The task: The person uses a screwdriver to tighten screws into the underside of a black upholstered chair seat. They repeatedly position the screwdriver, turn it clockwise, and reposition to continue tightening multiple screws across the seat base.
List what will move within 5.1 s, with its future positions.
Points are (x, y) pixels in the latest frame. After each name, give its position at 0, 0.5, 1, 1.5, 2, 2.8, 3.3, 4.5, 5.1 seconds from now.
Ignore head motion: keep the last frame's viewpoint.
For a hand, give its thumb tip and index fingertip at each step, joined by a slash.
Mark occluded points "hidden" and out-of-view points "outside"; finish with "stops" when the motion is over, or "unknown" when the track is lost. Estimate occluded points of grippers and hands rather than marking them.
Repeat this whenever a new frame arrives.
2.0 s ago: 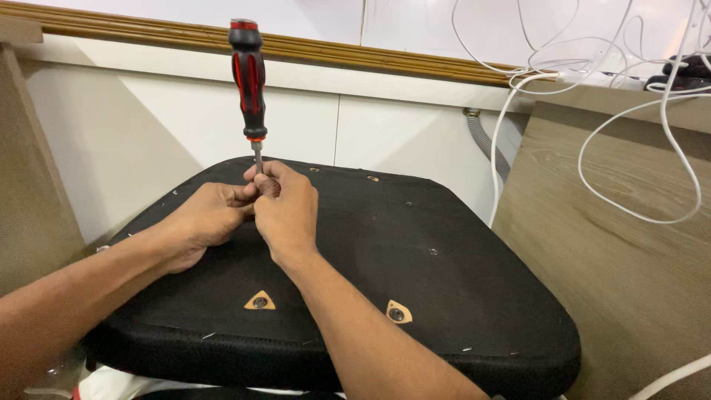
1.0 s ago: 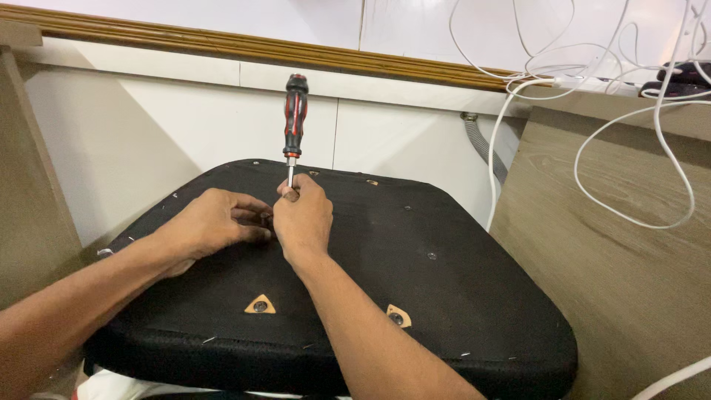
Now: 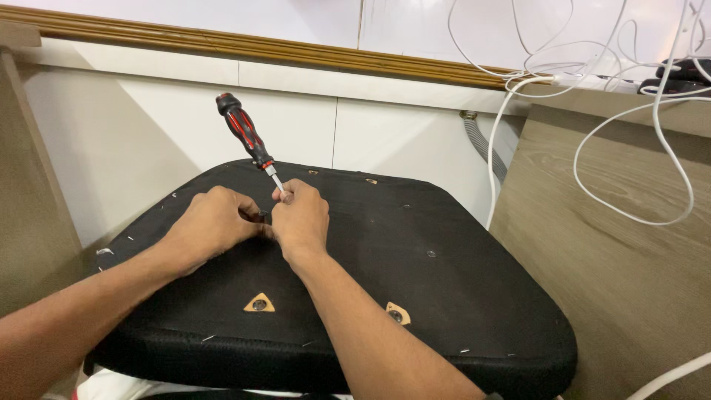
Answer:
red and black screwdriver: (261, 158) (262, 157) (263, 157) (261, 158) (260, 159) (245, 207) (233, 207) stops
left hand: (267, 235)/(255, 227) (261, 231)/(260, 227) (268, 237)/(270, 228) (266, 232)/(257, 222) (261, 231)/(264, 227) (264, 237)/(247, 210) (254, 218)/(255, 207) stops
right hand: (287, 190)/(275, 203) (287, 191)/(275, 203) (287, 193)/(274, 206) (287, 192)/(274, 204) (285, 193)/(273, 205) (283, 217)/(279, 218) (270, 230)/(268, 216) (258, 229)/(269, 231) (257, 227)/(268, 233)

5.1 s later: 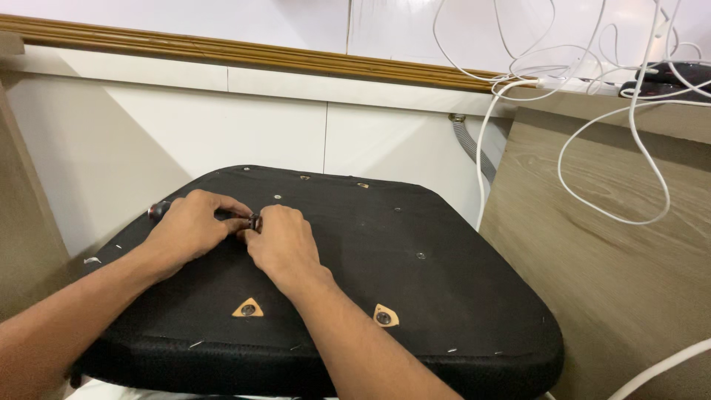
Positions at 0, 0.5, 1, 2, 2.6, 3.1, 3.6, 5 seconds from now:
left hand: (242, 224)/(244, 216) (244, 224)/(245, 214) (243, 225)/(242, 214) (234, 194)/(236, 198) (234, 171)/(260, 198) (227, 190)/(232, 188) (227, 223)/(234, 216) (235, 230)/(250, 211)
right hand: (247, 234)/(259, 240) (253, 232)/(251, 227) (257, 236)/(250, 225) (247, 227)/(240, 216) (239, 219)/(238, 218) (235, 220)/(238, 220) (242, 227)/(239, 222) (245, 234)/(262, 234)

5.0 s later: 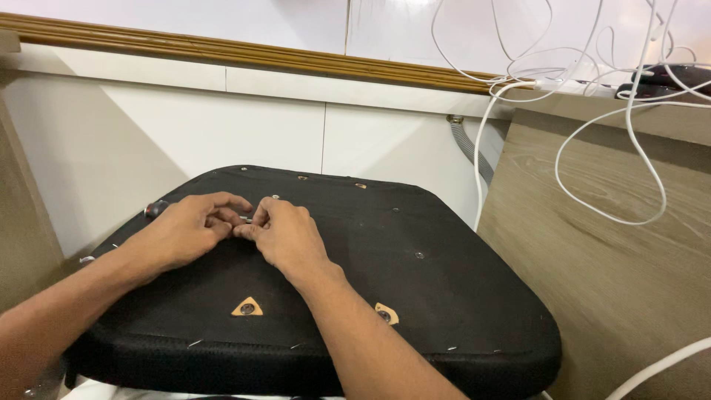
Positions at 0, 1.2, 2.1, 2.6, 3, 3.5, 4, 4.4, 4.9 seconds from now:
left hand: (229, 229)/(245, 210) (230, 235)/(249, 210) (246, 237)/(255, 210) (245, 239)/(257, 208) (252, 242)/(256, 205) (246, 238)/(250, 203) (249, 236)/(253, 197) (247, 236)/(249, 199) (222, 229)/(245, 201)

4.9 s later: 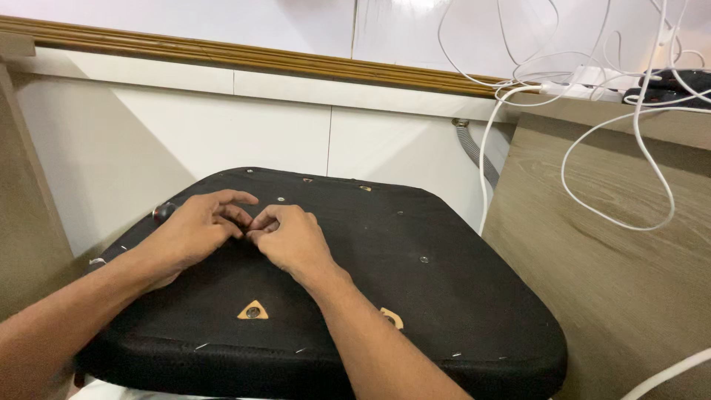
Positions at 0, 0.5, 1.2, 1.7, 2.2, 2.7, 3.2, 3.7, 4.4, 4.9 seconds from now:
red and black screwdriver: (227, 217) (227, 217) (235, 216) (248, 195) (277, 151) (266, 150) (267, 150) (262, 154) stops
left hand: (229, 233)/(252, 205) (236, 228)/(253, 207) (232, 229)/(244, 208) (231, 200)/(235, 172) (254, 225)/(256, 231) (250, 227)/(256, 219) (257, 227)/(255, 224) (262, 224)/(268, 219) (265, 225)/(263, 227) (264, 218)/(264, 220)
right hand: (248, 235)/(252, 230) (249, 236)/(266, 238) (273, 213)/(276, 210) (285, 218)/(283, 219) (264, 191)/(253, 198) (251, 194)/(250, 196) (255, 191)/(250, 191) (255, 191)/(248, 190) (249, 191)/(254, 197) (248, 192)/(254, 197)

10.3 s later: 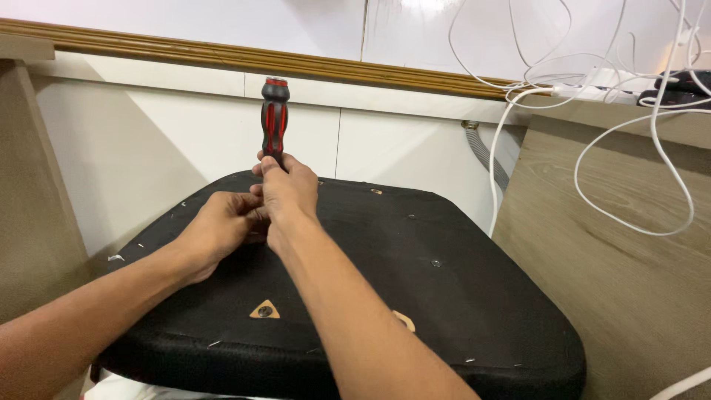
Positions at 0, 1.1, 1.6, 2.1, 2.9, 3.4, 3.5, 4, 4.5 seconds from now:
red and black screwdriver: (272, 156) (287, 144) (389, 206) (471, 233) (413, 225) (378, 167) (374, 169) (358, 162) (354, 161)
black upholstered chair seat: (342, 273) (342, 273) (342, 273) (316, 266) (249, 259) (226, 253) stops
left hand: (270, 209)/(281, 214) (283, 198)/(265, 218) (310, 257)/(303, 243) (286, 246)/(300, 238) (314, 226)/(320, 227) (318, 216)/(334, 222) (318, 212)/(331, 221) (324, 221)/(332, 225) (328, 222)/(335, 224)
right hand: (267, 159)/(255, 157) (286, 143)/(270, 138) (376, 213)/(388, 210) (465, 247)/(475, 246) (409, 239)/(420, 234) (365, 141)/(360, 162) (362, 143)/(354, 160) (351, 141)/(353, 146) (351, 140)/(347, 146)

